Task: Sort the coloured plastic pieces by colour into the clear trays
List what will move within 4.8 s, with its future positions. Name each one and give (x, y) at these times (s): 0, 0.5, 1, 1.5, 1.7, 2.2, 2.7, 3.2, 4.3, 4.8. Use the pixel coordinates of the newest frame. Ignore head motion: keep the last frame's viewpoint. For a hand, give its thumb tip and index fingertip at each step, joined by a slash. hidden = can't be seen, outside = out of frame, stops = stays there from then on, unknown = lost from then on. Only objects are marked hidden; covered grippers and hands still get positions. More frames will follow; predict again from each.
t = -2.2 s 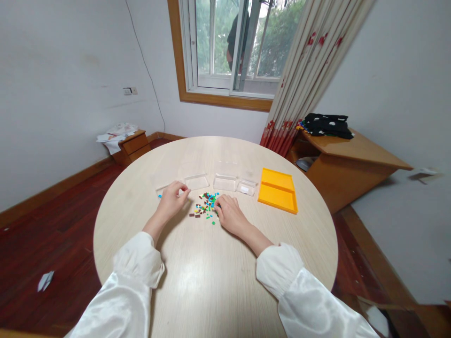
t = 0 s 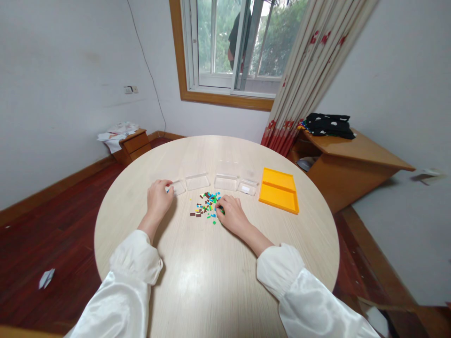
small blue plastic piece: hidden hidden (208, 199) (191, 187) (173, 182) (171, 190) (171, 190) hidden hidden hidden
small blue plastic piece: hidden hidden hidden hidden hidden hidden hidden hidden (200, 193) (173, 184)
left hand: (171, 187)/(173, 185) (185, 187)/(186, 190) (211, 198)/(206, 208) (191, 186)/(190, 193) (173, 182)/(173, 189) (170, 183)/(168, 192) (170, 183)/(168, 192) (191, 189)/(190, 193) (199, 195)/(200, 194) (173, 185)/(173, 186)
right hand: (218, 208)/(215, 210) (217, 202)/(214, 203) (211, 203)/(207, 203) (212, 208)/(209, 209) (213, 215)/(212, 217) (214, 216)/(214, 219) (215, 208)/(215, 211) (214, 204)/(214, 208) (209, 210)/(207, 211) (210, 219)/(211, 218)

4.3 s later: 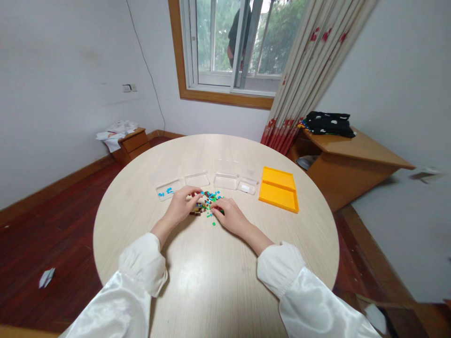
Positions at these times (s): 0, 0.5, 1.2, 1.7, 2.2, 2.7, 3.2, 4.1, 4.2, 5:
small blue plastic piece: (202, 192) (174, 183) hidden hidden hidden hidden hidden hidden hidden hidden
small blue plastic piece: hidden hidden hidden (210, 202) (211, 203) (199, 192) (168, 184) hidden hidden hidden
left hand: (201, 195)/(202, 194) (174, 185)/(174, 186) (178, 186)/(178, 188) (210, 203)/(211, 203) (212, 205)/(213, 206) (199, 192)/(200, 195) (168, 186)/(169, 186) (179, 184)/(179, 185) (181, 185)/(182, 185) (213, 206)/(216, 207)
right hand: (212, 210)/(209, 211) (212, 219)/(213, 218) (216, 207)/(214, 210) (213, 204)/(212, 208) (211, 204)/(211, 207) (222, 198)/(219, 201) (228, 206)/(224, 206) (228, 198)/(227, 204) (228, 197)/(226, 204) (214, 201)/(212, 205)

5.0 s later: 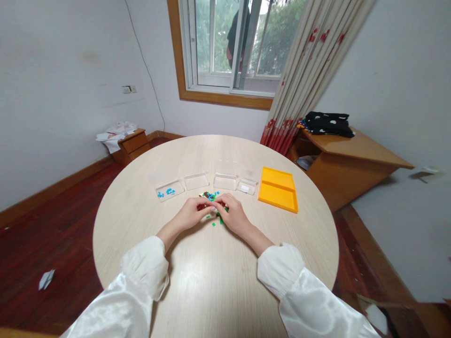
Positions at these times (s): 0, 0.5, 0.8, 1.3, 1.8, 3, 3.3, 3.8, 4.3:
small blue plastic piece: (214, 204) (194, 190) (171, 184) hidden hidden hidden hidden hidden hidden
left hand: (214, 207)/(216, 209) (193, 189)/(197, 193) (171, 185)/(172, 186) (172, 189)/(170, 190) (175, 188)/(174, 188) (211, 206)/(212, 207) (202, 199)/(203, 201) (173, 190)/(172, 192) (175, 189)/(173, 192)
right hand: (214, 203)/(213, 207) (223, 202)/(218, 202) (227, 207)/(223, 206) (227, 207)/(223, 208) (227, 209)/(223, 210) (212, 204)/(211, 208) (218, 202)/(213, 201) (225, 205)/(216, 199) (224, 206)/(217, 203)

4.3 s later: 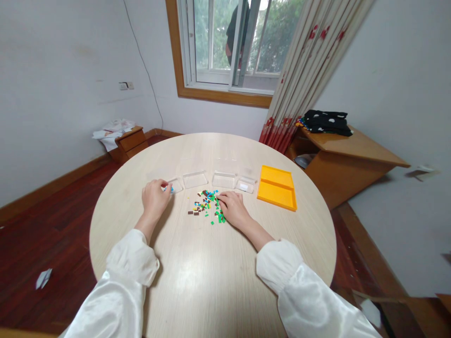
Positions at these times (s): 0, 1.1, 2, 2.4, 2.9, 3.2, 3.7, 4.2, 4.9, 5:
small blue plastic piece: hidden (206, 201) (169, 187) hidden hidden hidden hidden hidden hidden hidden
small blue plastic piece: hidden hidden hidden hidden (212, 193) (205, 198) (199, 194) (165, 185) hidden hidden
left hand: (170, 184)/(168, 187) (207, 203)/(208, 202) (169, 187)/(169, 187) (167, 187)/(167, 186) (202, 198)/(204, 196) (206, 201)/(207, 200) (198, 194)/(200, 194) (165, 185)/(165, 185) (168, 183)/(169, 182) (169, 183)/(171, 182)
right hand: (220, 201)/(213, 199) (207, 200)/(208, 201) (216, 199)/(213, 197) (220, 198)/(215, 198) (212, 194)/(213, 193) (206, 198)/(209, 198) (210, 196)/(207, 195) (214, 201)/(212, 195) (223, 200)/(220, 205) (223, 201)/(220, 205)

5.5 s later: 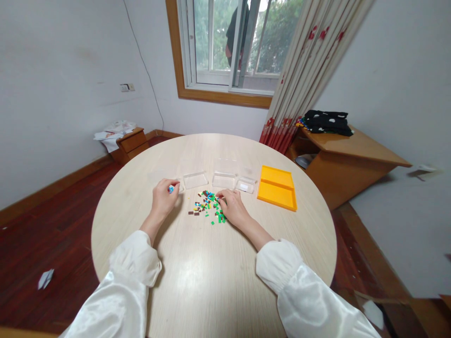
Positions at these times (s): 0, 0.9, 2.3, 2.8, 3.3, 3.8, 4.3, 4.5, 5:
small blue plastic piece: hidden (206, 199) (172, 189) hidden hidden hidden hidden hidden hidden
small blue plastic piece: hidden hidden hidden hidden (207, 198) (204, 199) (168, 185) hidden hidden
left hand: (178, 185)/(180, 185) (203, 201)/(205, 203) (170, 186)/(170, 190) (178, 186)/(177, 189) (205, 204)/(205, 203) (202, 200)/(203, 202) (170, 185)/(171, 187) (169, 186)/(169, 188) (167, 185)/(169, 183)
right hand: (220, 200)/(215, 199) (208, 201)/(207, 202) (208, 208)/(206, 209) (211, 206)/(206, 206) (211, 202)/(207, 201) (211, 202)/(206, 201) (214, 203)/(209, 196) stops

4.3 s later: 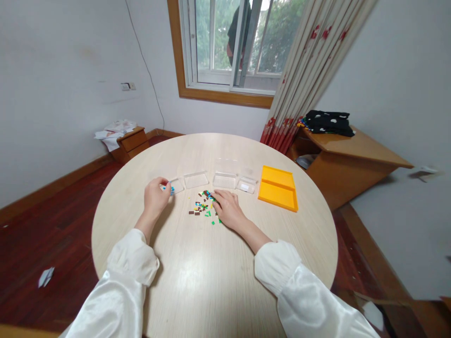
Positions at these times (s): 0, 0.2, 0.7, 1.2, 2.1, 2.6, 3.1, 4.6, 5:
small blue plastic piece: hidden hidden hidden hidden (205, 196) (172, 182) hidden hidden hidden
left hand: (169, 184)/(170, 185) (168, 185)/(169, 186) (167, 183)/(168, 181) (171, 182)/(173, 181) (205, 200)/(206, 199) (172, 183)/(172, 183) (165, 184)/(164, 181) (199, 196)/(200, 196) (205, 200)/(205, 201)

